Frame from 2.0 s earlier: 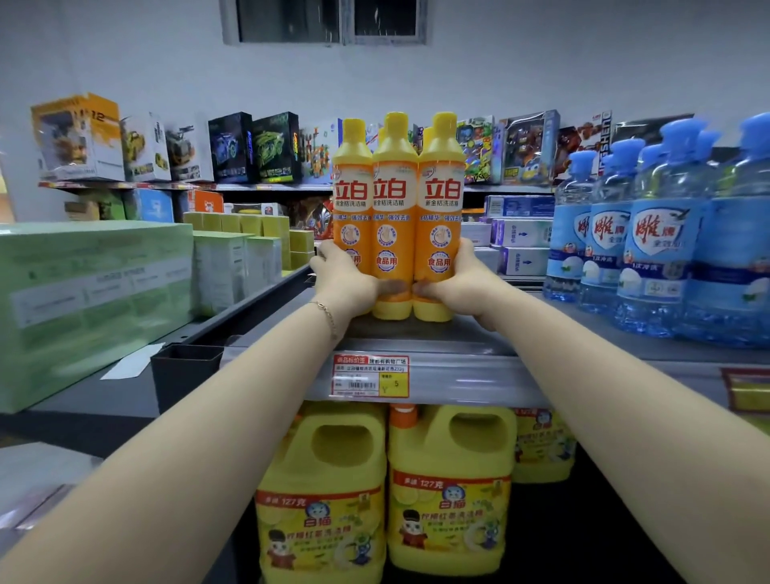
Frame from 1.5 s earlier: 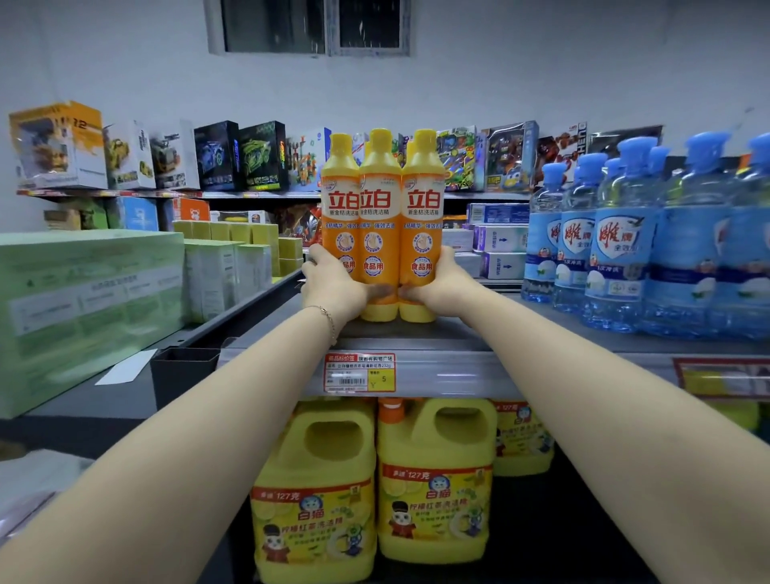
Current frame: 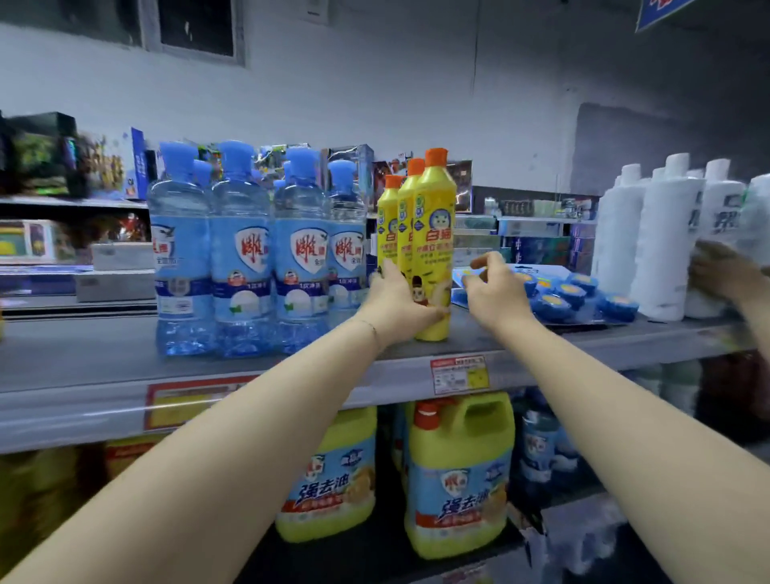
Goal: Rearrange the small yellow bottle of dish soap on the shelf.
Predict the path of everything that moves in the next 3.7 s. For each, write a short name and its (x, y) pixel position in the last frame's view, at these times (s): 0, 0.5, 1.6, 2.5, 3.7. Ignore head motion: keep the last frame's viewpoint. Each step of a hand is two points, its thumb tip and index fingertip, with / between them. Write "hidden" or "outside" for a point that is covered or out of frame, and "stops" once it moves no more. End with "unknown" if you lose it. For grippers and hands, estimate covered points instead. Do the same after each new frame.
small yellow dish soap bottle with orange cap: (433, 246) (432, 244) (407, 244) (413, 245) (427, 244)
small yellow dish soap bottle with orange cap: (408, 235) (408, 235) (434, 242) (459, 244) (467, 244)
left hand: (446, 306)/(397, 266) (458, 305)/(406, 256) (439, 299)/(399, 279) (435, 303)/(409, 280) (409, 309)/(406, 300)
right hand: (466, 273)/(470, 267) (433, 239)/(407, 250) (429, 283)/(425, 273) (448, 272)/(434, 264) (436, 280)/(449, 263)

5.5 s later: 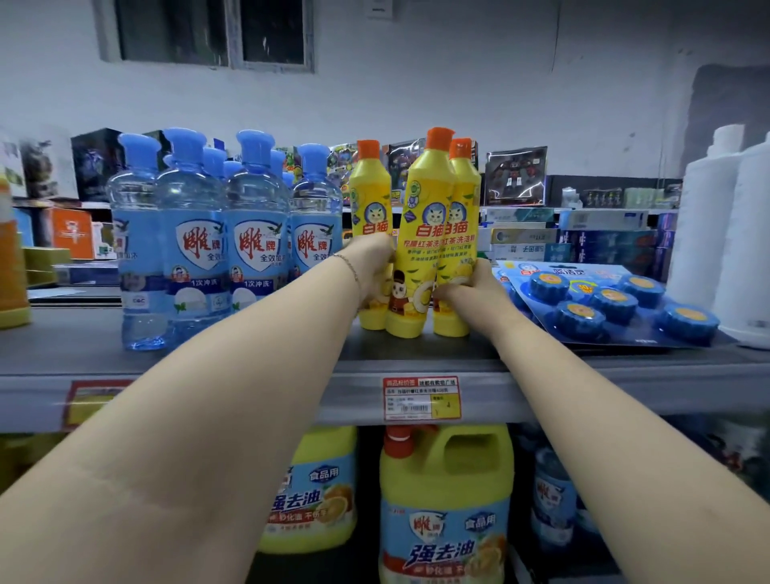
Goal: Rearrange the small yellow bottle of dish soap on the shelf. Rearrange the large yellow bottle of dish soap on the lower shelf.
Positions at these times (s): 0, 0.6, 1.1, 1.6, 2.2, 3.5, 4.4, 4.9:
small yellow dish soap bottle with orange cap: (422, 235) (433, 226) (455, 230) (468, 234) (462, 239) (390, 237) (418, 238) (419, 238)
small yellow dish soap bottle with orange cap: (458, 241) (436, 228) (409, 212) (409, 212) hidden (447, 237) stops
small yellow dish soap bottle with orange cap: (371, 231) (387, 233) (389, 234) (409, 239) stops
left hand: (385, 254)/(397, 258) (406, 239)/(397, 242) (406, 230)/(395, 241) (419, 232)/(390, 230) (484, 235)/(455, 232) (409, 287)/(373, 229) (444, 288)/(402, 249) (439, 305)/(388, 264)
right hand: (432, 285)/(450, 265) (387, 278)/(425, 218) (415, 269)/(420, 247) (430, 274)/(440, 251) (423, 270)/(478, 210) (429, 296)/(458, 267) (444, 295)/(450, 266) (449, 309)/(449, 284)

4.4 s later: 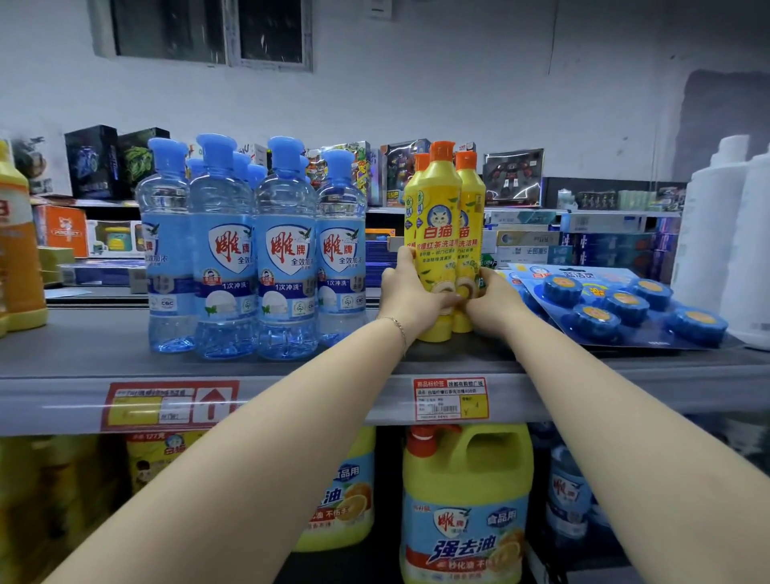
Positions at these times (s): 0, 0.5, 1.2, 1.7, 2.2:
large yellow dish soap jug with blue label: (466, 508) (466, 508) (466, 508) (474, 488) (468, 490)
left hand: (464, 291)/(421, 253) (460, 308)/(408, 267) (367, 472)/(368, 434) (437, 543)/(412, 485) (447, 562)/(422, 494)
right hand: (462, 297)/(466, 269) (468, 311)/(466, 286) (375, 449)/(374, 434) (425, 554)/(412, 488) (433, 546)/(416, 481)

